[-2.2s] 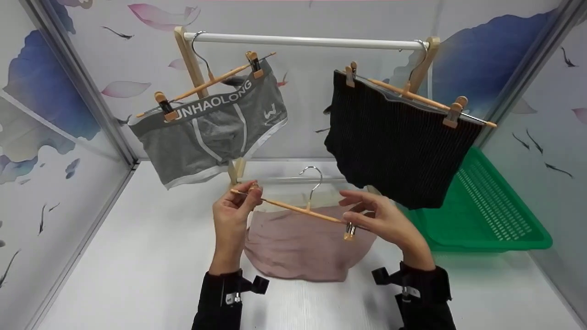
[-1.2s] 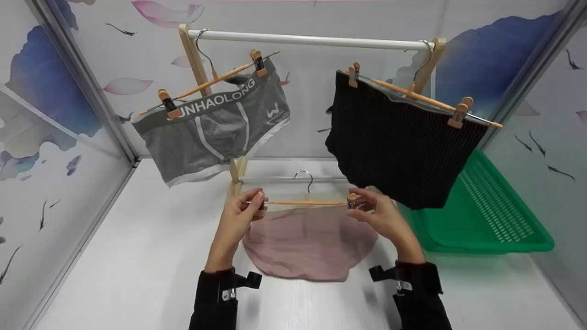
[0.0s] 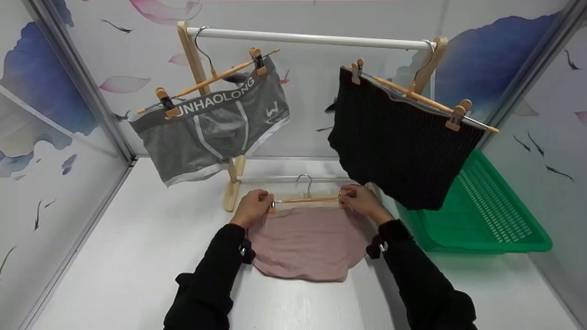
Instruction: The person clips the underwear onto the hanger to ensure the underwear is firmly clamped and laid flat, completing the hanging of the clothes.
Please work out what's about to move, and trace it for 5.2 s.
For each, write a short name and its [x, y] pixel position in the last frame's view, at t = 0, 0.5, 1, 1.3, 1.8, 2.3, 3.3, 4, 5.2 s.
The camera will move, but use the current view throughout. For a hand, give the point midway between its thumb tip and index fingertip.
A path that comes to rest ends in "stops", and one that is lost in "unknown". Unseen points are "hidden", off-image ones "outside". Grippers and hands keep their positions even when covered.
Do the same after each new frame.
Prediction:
left hand: [276, 195] [266, 199] [262, 198] [264, 198] [265, 200] [261, 203] [271, 197] [277, 197] [276, 187]
right hand: [345, 193] [347, 198] [348, 202] [342, 195] [289, 195] [275, 201] [278, 178] stops

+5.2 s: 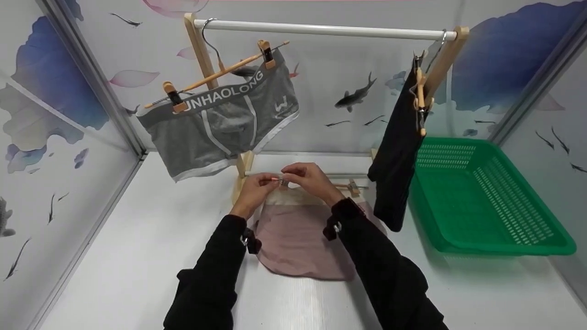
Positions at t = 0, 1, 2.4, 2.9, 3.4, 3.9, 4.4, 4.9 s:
wooden clip hanger: [320, 184] [319, 186] [313, 193] [315, 193] [316, 197] [310, 187] stops
left hand: [284, 182] [283, 186] [344, 195] [353, 196] [355, 197] [351, 177] stops
right hand: [288, 175] [289, 177] [366, 196] [362, 204] [362, 206] [356, 186] stops

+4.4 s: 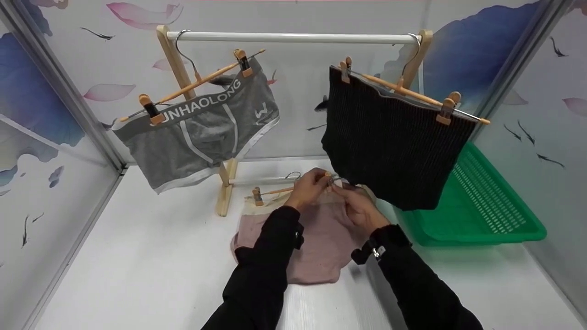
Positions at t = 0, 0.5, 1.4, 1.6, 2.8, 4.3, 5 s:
right hand: [335, 185] [335, 185] [341, 190] [342, 194] [341, 195] [348, 187] [353, 189]

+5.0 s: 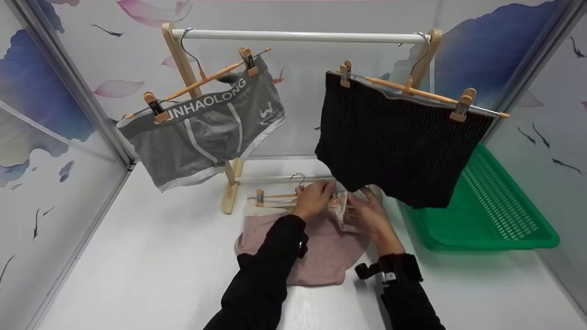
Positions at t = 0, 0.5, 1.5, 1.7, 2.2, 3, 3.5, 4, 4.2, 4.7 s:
wooden clip hanger: [297, 195] [294, 201] [295, 200] [295, 200] [294, 202] [295, 190] [296, 173] [305, 151] [313, 151] [328, 159]
pink underwear with cream waistband: [306, 241] [302, 245] [300, 244] [300, 245] [300, 245] [302, 242] [303, 227] [307, 202] [312, 202] [325, 207]
left hand: [337, 189] [331, 194] [304, 197] [303, 198] [304, 199] [303, 187] [304, 166] [313, 143] [320, 143] [338, 149]
right hand: [357, 190] [349, 195] [331, 208] [329, 209] [329, 211] [340, 195] [351, 186] [364, 178] [373, 172] [373, 173]

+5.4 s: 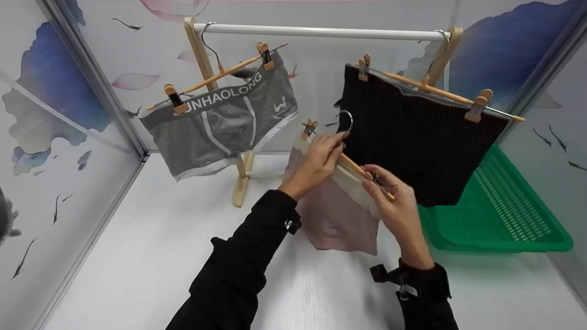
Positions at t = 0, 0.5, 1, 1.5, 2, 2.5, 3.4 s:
wooden clip hanger: [341, 157] [341, 161] [343, 160] [341, 152] [342, 130] [342, 97] [325, 84]
pink underwear with cream waistband: [335, 202] [337, 209] [336, 210] [334, 203] [336, 187] [328, 167] [313, 152]
left hand: [348, 142] [348, 148] [340, 154] [340, 147] [340, 128] [340, 97] [326, 84]
right hand: [368, 176] [364, 176] [366, 175] [366, 171] [362, 154] [354, 124] [334, 102]

